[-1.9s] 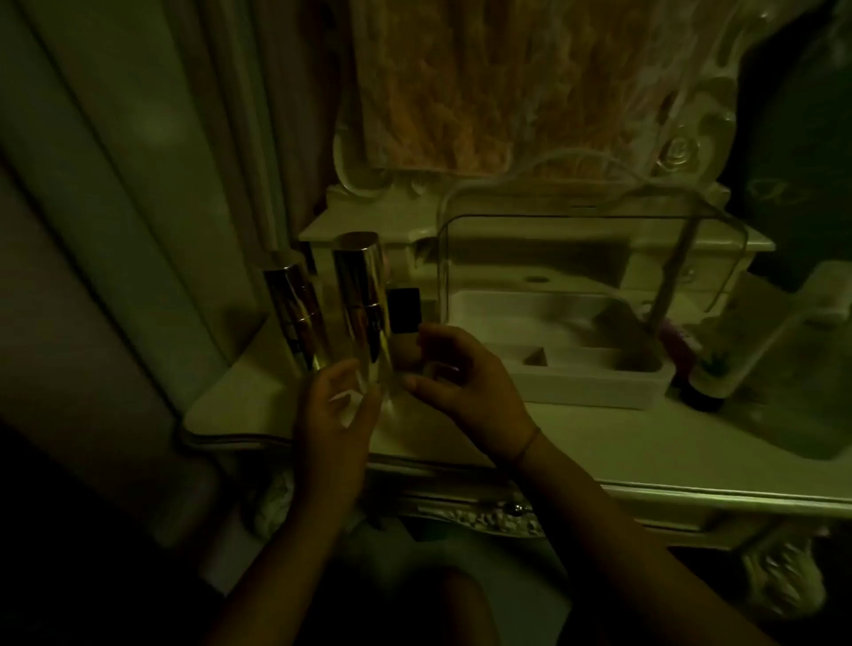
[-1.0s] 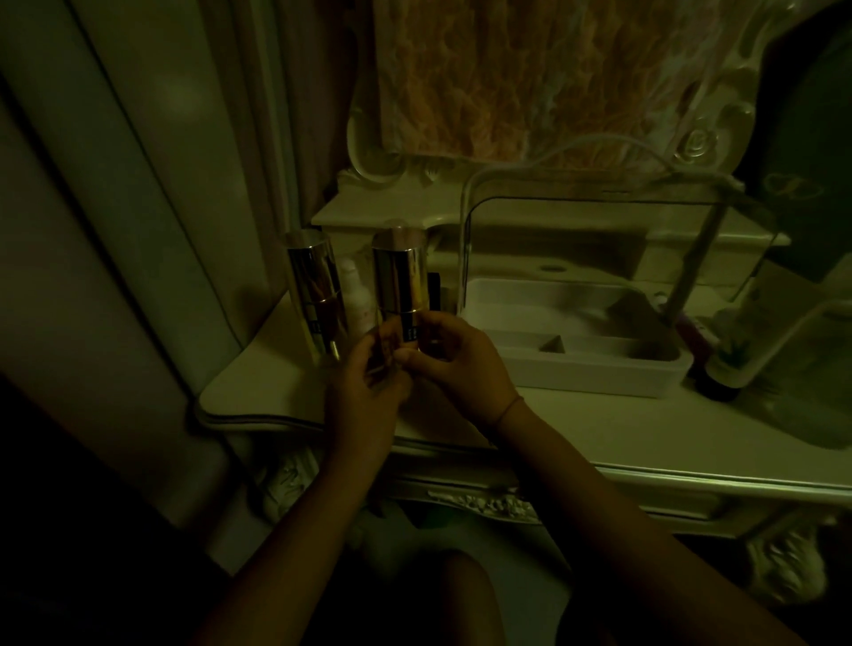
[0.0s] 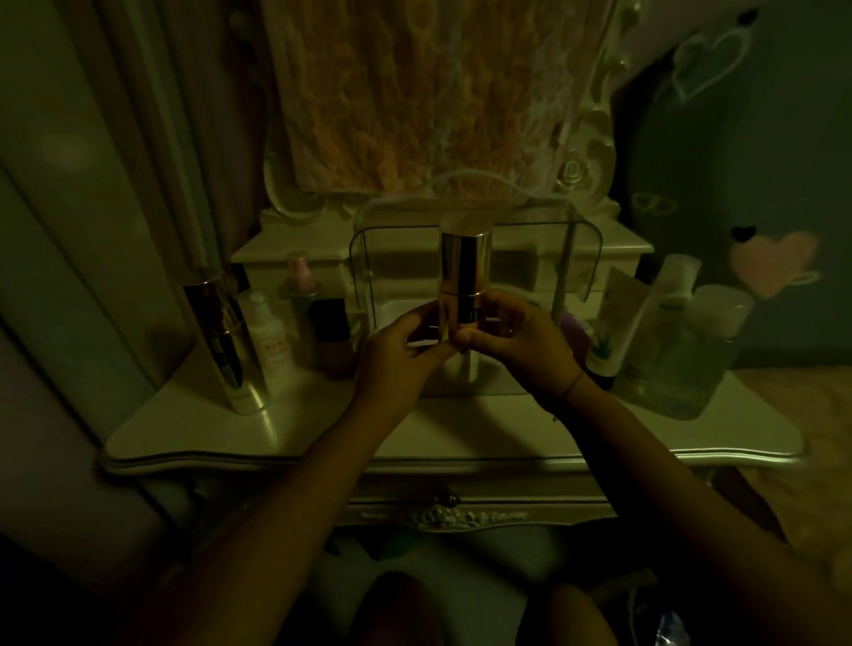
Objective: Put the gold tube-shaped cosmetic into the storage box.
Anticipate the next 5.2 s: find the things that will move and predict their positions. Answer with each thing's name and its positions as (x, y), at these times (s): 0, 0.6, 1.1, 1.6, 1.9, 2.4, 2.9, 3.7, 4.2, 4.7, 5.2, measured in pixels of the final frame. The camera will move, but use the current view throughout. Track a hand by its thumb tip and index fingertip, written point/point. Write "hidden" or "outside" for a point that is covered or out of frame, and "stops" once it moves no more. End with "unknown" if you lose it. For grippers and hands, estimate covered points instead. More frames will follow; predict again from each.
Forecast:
tall gold cosmetic bottle: (465, 297) (433, 286) (438, 281) (421, 279) (410, 282) (406, 281) stops
gold cosmetic bottle: (226, 342) (226, 342) (226, 342) (226, 342) (226, 342) (226, 342) (226, 342) (249, 344) (355, 344) (436, 290) (450, 285)
left hand: (463, 333)/(451, 300) (450, 315)/(447, 293) (433, 309)/(433, 284) (418, 312)/(413, 286) (407, 360)/(407, 345) (399, 373)/(402, 354) (237, 378)/(208, 367) (250, 376)/(240, 350) (356, 388)/(344, 357) (440, 328)/(440, 301) (446, 303)/(447, 281)
right hand: (455, 334)/(454, 299) (445, 320)/(444, 285) (435, 308)/(438, 283) (426, 322)/(420, 303) (411, 318)/(408, 298) (408, 319)/(407, 304) (297, 398)/(306, 370) (251, 394)/(260, 345) (354, 401)/(362, 351) (434, 336)/(437, 293) (449, 320)/(450, 285)

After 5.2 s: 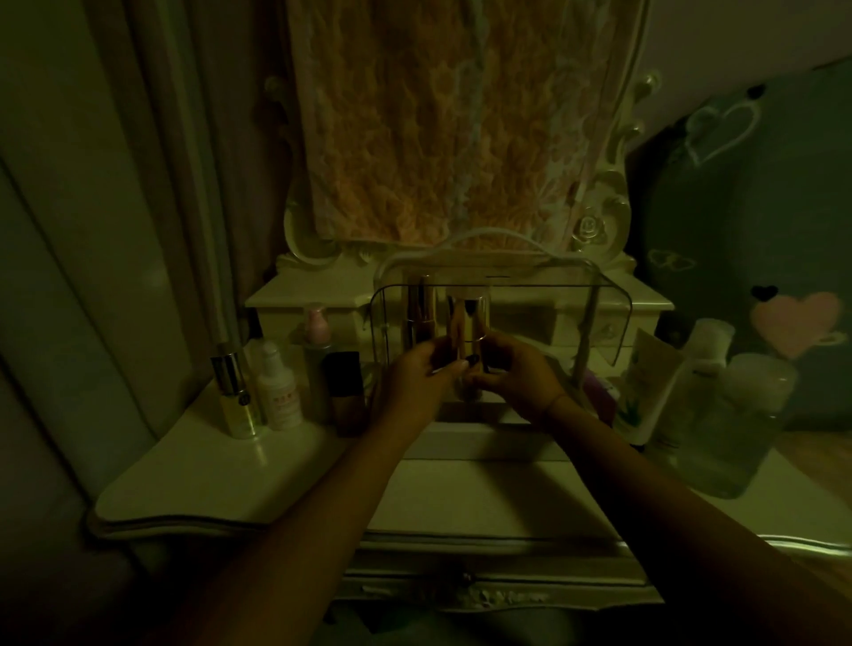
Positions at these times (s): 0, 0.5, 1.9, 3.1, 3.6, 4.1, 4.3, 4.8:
gold cosmetic bottle: (469, 341) (458, 340) (454, 317) stops
small gold cosmetic bottle: (236, 392) (236, 392) (236, 392) (274, 436) (394, 406) (446, 352) stops
left hand: (465, 360)/(467, 338) (443, 407)/(445, 400) (261, 403)/(248, 394) (270, 461)/(274, 435) (388, 426)/(389, 407) (439, 364)/(433, 346) (437, 362)/(432, 347) (437, 364)/(431, 356)
right hand: (466, 377)/(468, 339) (459, 372)/(462, 339) (331, 428)/(340, 385) (278, 469)/(284, 424) (398, 440)/(397, 400) (448, 377)/(449, 345) (446, 375)/(445, 350) (446, 376)/(450, 355)

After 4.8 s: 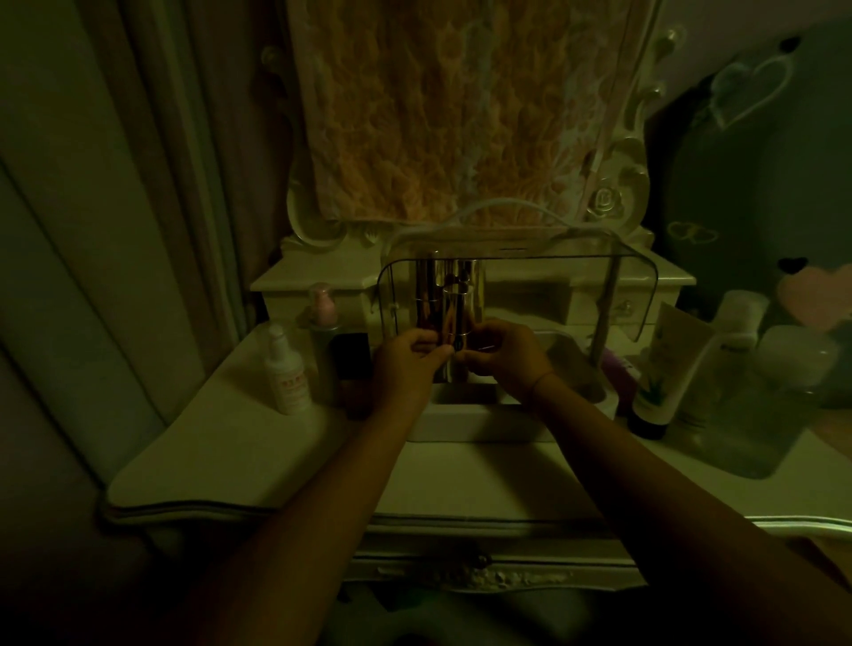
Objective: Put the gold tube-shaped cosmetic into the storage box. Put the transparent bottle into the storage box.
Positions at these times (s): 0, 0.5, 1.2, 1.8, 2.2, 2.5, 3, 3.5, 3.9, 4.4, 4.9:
wide transparent bottle: (769, 404) (769, 404) (769, 404) (769, 404) (769, 404) (769, 404) (769, 405) (720, 444) (577, 360) (534, 321) (526, 330)
left hand: (449, 345)/(442, 337) (449, 347)/(441, 343) (437, 376)/(431, 357) (512, 411)/(510, 395) (695, 441)/(689, 417) (763, 453)/(733, 406) (765, 436)/(737, 408) (724, 479)/(695, 427) (574, 398)/(560, 353) (535, 333)/(512, 307) (530, 348)/(513, 327)
right hand: (459, 356)/(462, 335) (456, 362)/(461, 348) (470, 363)/(480, 340) (575, 399)/(587, 375) (741, 447)/(764, 429) (775, 444)/(809, 433) (778, 456)/(799, 404) (718, 499)/(736, 434) (567, 407)/(590, 350) (531, 340)/(550, 302) (527, 356)/(544, 325)

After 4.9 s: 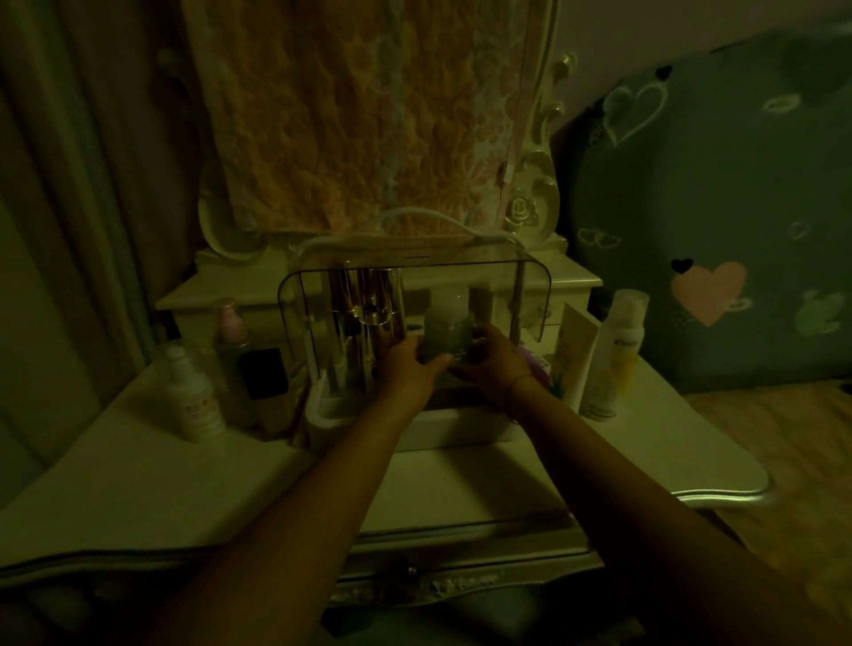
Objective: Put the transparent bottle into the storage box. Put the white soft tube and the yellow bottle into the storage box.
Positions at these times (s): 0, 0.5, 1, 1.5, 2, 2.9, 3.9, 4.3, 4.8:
wide transparent bottle: (447, 336) (453, 338) (465, 334) (479, 330) (481, 327) (489, 326) stops
white soft tube with dark cap: (574, 358) (574, 358) (574, 358) (574, 358) (574, 358) (574, 358) (581, 382) (551, 366) (452, 320)
left hand: (450, 354)/(435, 333) (453, 351)/(441, 338) (464, 348)/(452, 332) (474, 342)/(459, 326) (475, 352)/(455, 326) (485, 362)/(467, 334) (583, 404)/(569, 361) (551, 392)/(545, 354) (462, 330)/(446, 316)
right hand: (448, 362)/(465, 330) (478, 419)/(473, 393) (490, 425)/(476, 396) (489, 422)/(476, 395) (487, 423)/(477, 396) (534, 424)/(539, 402) (568, 417)/(576, 398) (538, 401)/(540, 379) (454, 338)/(455, 323)

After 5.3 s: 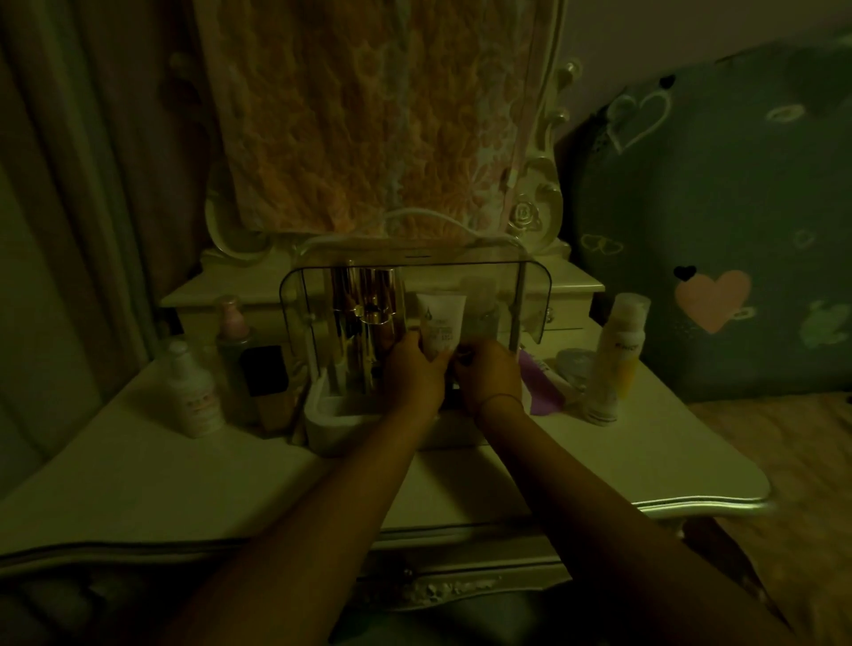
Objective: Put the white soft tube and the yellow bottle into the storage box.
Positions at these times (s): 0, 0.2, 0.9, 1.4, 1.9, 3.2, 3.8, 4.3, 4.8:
white and yellow spray bottle: (615, 360) (615, 360) (615, 360) (615, 360) (615, 360) (607, 371) (441, 331) (427, 336) (419, 337)
left hand: (450, 345)/(430, 331) (447, 353)/(430, 343) (452, 357)/(429, 340) (442, 350)/(423, 342) (451, 350)/(426, 342) (604, 406)/(586, 372) (442, 364)/(419, 330) (430, 354)/(408, 328) (419, 365)/(406, 339)
right hand: (456, 355)/(451, 349) (456, 356)/(453, 352) (482, 419)/(475, 401) (481, 419)/(474, 399) (481, 415)/(474, 397) (589, 408)/(602, 379) (430, 363)/(436, 338) (422, 355)/(424, 339) (421, 367)/(424, 360)

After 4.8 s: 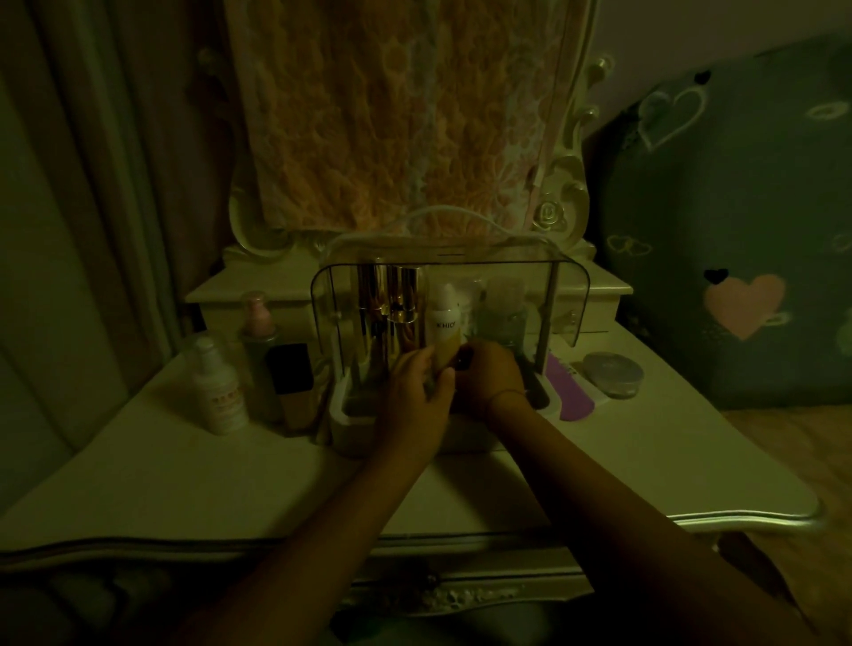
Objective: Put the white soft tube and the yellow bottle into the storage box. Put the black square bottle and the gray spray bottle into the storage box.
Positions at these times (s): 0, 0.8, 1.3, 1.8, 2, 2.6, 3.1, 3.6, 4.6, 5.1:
square bottle with black cap: (294, 385) (294, 385) (291, 387) (285, 407) (290, 428) (455, 370) (507, 345) (516, 346) (511, 355) (516, 355)
left hand: (447, 365)/(432, 339) (286, 392)/(267, 374) (277, 400)/(272, 388) (281, 421)/(279, 409) (283, 455)/(278, 428) (456, 381)/(449, 360) (505, 355)/(495, 338) (516, 354)/(503, 337) (514, 370)/(494, 358) (515, 368)/(498, 369)
right hand: (446, 368)/(448, 360) (345, 420)/(360, 394) (295, 392)/(310, 355) (296, 412)/(301, 384) (302, 438)/(298, 409) (536, 446)/(523, 434) (534, 457)/(549, 393) stops

